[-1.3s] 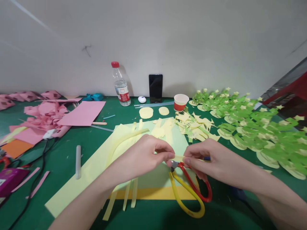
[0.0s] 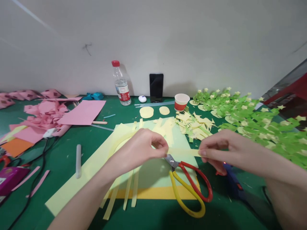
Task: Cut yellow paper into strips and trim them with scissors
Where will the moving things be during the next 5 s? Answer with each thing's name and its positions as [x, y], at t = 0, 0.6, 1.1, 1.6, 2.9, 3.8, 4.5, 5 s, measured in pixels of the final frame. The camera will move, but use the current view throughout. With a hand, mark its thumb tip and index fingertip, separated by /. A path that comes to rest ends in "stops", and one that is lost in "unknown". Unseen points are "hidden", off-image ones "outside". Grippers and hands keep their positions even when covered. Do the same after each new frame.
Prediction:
long folded yellow paper strip: [197, 153] [203, 152] [194, 161] [201, 156] [197, 153] [201, 159] [208, 148] [196, 149]
left hand: [164, 150]/[167, 158] [161, 131]/[162, 137] [179, 157]/[181, 167] [161, 136]/[160, 143] [160, 141]/[162, 145] [179, 158]/[182, 166] [161, 133]/[161, 138] [178, 146]/[179, 157]
right hand: [201, 157]/[214, 169] [201, 156]/[219, 170] [180, 162]/[193, 183] [198, 158]/[217, 178] [198, 156]/[220, 176] [183, 159]/[202, 180] [199, 152]/[219, 173] [178, 146]/[178, 150]

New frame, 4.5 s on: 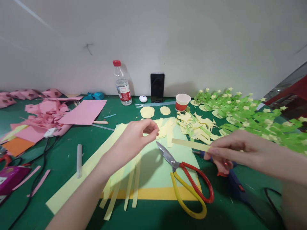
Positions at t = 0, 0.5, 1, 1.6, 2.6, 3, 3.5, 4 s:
long folded yellow paper strip: [210, 149] [198, 150] [189, 145] [178, 135] [180, 157] [164, 147] [157, 142] [169, 157]
left hand: [162, 133]/[162, 138] [179, 146]/[181, 158] [174, 140]/[177, 153] [148, 125]/[150, 132] [179, 151]/[176, 165] [164, 140]/[161, 153] [159, 140]/[155, 151] [179, 154]/[177, 165]
right hand: [201, 153]/[222, 174] [180, 146]/[179, 151] [186, 145]/[188, 149] [197, 142]/[205, 149] [183, 156]/[183, 162] [197, 149]/[205, 154] [207, 130]/[206, 130] [182, 154]/[182, 162]

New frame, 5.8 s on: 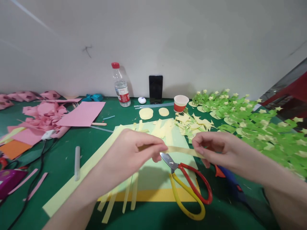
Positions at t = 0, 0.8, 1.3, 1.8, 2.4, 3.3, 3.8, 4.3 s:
long folded yellow paper strip: [168, 148] [167, 160] [167, 161] [163, 147] [142, 114] [221, 146] [227, 122] [236, 119]
left hand: [164, 145]/[159, 162] [177, 158]/[174, 172] [180, 160]/[172, 178] [159, 148]/[157, 162] [138, 118]/[138, 129] [176, 146]/[181, 152] [166, 137]/[167, 141] [148, 121]/[152, 124]
right hand: [194, 151]/[200, 160] [180, 153]/[181, 160] [179, 161]/[179, 165] [197, 152]/[206, 157] [232, 121]/[231, 129] [180, 147]/[185, 154] [223, 122]/[229, 126] [269, 102]/[264, 107]

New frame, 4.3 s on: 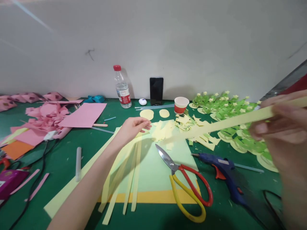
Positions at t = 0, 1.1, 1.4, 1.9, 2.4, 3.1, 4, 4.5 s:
long folded yellow paper strip: [235, 121] [184, 138] [182, 137] [177, 139] [197, 127] [169, 136] [143, 150] [159, 153]
left hand: [149, 123]/[153, 126] [176, 144]/[182, 150] [170, 141]/[175, 151] [175, 142]/[171, 151] [153, 144]/[150, 153] [168, 139]/[181, 133] [184, 149]/[185, 145] [184, 152]/[185, 153]
right hand: [266, 104]/[262, 109] [177, 145]/[180, 144] [178, 145]/[179, 144] [200, 128]/[203, 133] [266, 99]/[276, 103] [188, 136]/[184, 145] [194, 146]/[191, 150] [195, 151]/[189, 155]

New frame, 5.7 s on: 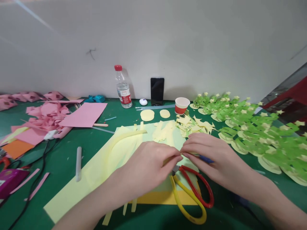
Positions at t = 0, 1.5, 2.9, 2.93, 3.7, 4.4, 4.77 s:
long folded yellow paper strip: [175, 156] [181, 154] [176, 153] [176, 152] [177, 150] [179, 155] [177, 142]
left hand: [179, 156]/[179, 165] [175, 157]/[173, 167] [170, 155]/[167, 166] [170, 155]/[167, 167] [166, 151]/[168, 162] [176, 154]/[176, 163] [162, 142]/[161, 151]
right hand: [185, 153]/[181, 160] [186, 151]/[183, 158] [179, 151]/[177, 156] [179, 151]/[177, 156] [192, 146]/[192, 154] [184, 155]/[181, 161] [207, 136]/[205, 146]

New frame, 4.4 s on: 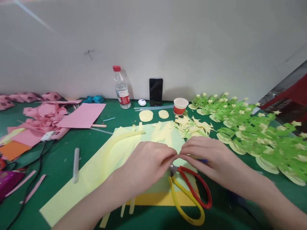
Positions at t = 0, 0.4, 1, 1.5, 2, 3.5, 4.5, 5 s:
long folded yellow paper strip: [177, 156] [175, 143] [185, 149] [186, 147] [205, 129] [220, 124] [182, 148] [182, 113]
left hand: [174, 155]/[175, 164] [160, 143]/[160, 153] [174, 141]/[176, 141] [171, 147]/[175, 152] [155, 135]/[155, 139] [145, 119]/[146, 120] [172, 151]/[174, 158] [134, 124]/[139, 126]
right hand: [182, 156]/[179, 162] [205, 137]/[203, 147] [194, 147]/[193, 157] [192, 146]/[191, 156] [251, 123]/[240, 128] [249, 126]/[245, 132] [193, 147]/[192, 155] [241, 111]/[244, 119]

